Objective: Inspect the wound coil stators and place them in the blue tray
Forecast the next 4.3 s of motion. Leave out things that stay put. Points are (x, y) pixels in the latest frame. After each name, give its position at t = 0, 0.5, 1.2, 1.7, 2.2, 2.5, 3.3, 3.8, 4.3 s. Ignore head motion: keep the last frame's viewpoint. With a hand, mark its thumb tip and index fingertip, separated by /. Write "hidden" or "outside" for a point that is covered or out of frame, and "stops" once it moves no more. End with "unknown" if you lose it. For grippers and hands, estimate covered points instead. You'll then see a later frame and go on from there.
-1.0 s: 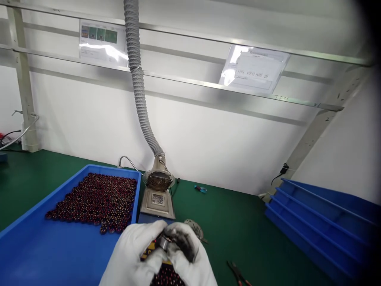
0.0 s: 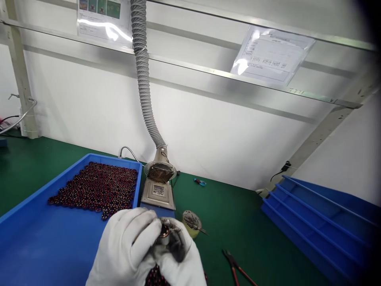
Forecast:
wound coil stator: (164, 234) (163, 232) (158, 237) (163, 232) (156, 249) (160, 244) (157, 234) (160, 240) (160, 242)
left hand: (151, 237)/(159, 223) (154, 240)/(165, 233) (139, 226)/(141, 220) (143, 238)/(148, 217) (142, 230)/(145, 236) (147, 245)/(154, 239) (140, 235)/(145, 239) (140, 218)/(142, 214) (141, 228)/(140, 211)
right hand: (164, 235)/(162, 221) (168, 224)/(162, 223) (161, 230)/(162, 228) (170, 232)/(162, 229) (160, 227)/(157, 227) (162, 227)/(159, 226) (162, 230)/(167, 228) (154, 249)/(163, 251) (151, 248)/(162, 253)

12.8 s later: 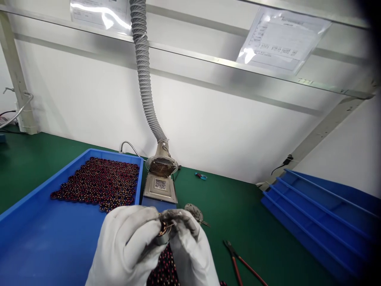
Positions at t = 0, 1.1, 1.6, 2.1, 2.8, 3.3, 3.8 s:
wound coil stator: (163, 232) (161, 227) (156, 237) (157, 235) (163, 230) (160, 235) (153, 240)
left hand: (155, 232)/(159, 226) (139, 215)/(145, 213) (150, 226)/(155, 228) (148, 227)/(150, 228) (147, 224)/(148, 203) (148, 223)/(151, 215) (149, 227)/(151, 213)
right hand: (177, 224)/(172, 215) (167, 225)/(164, 212) (159, 226)/(157, 217) (161, 218)/(157, 218) (156, 232)/(170, 233) (151, 243)/(166, 248) (149, 245)/(160, 250)

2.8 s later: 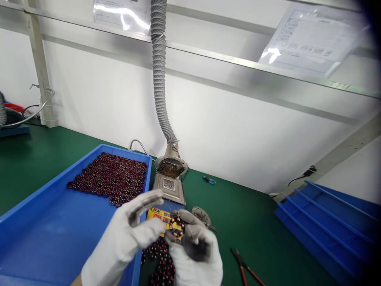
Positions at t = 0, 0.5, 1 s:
wound coil stator: (177, 228) (174, 233) (168, 237)
left hand: (163, 220)/(164, 201) (165, 219)/(166, 212) (166, 223)/(167, 210)
right hand: (170, 230)/(183, 232) (164, 239)/(180, 246) (162, 241)/(174, 247)

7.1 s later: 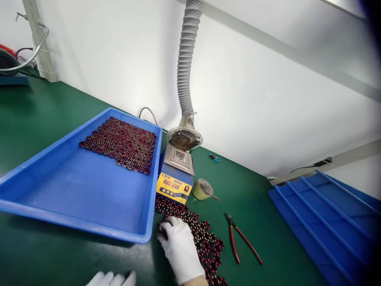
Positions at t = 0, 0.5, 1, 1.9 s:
wound coil stator: (163, 230) (208, 197) (214, 203) (200, 188)
right hand: (163, 235)/(160, 231) (227, 206)/(213, 179) (206, 208)/(216, 197) (196, 194)/(197, 180)

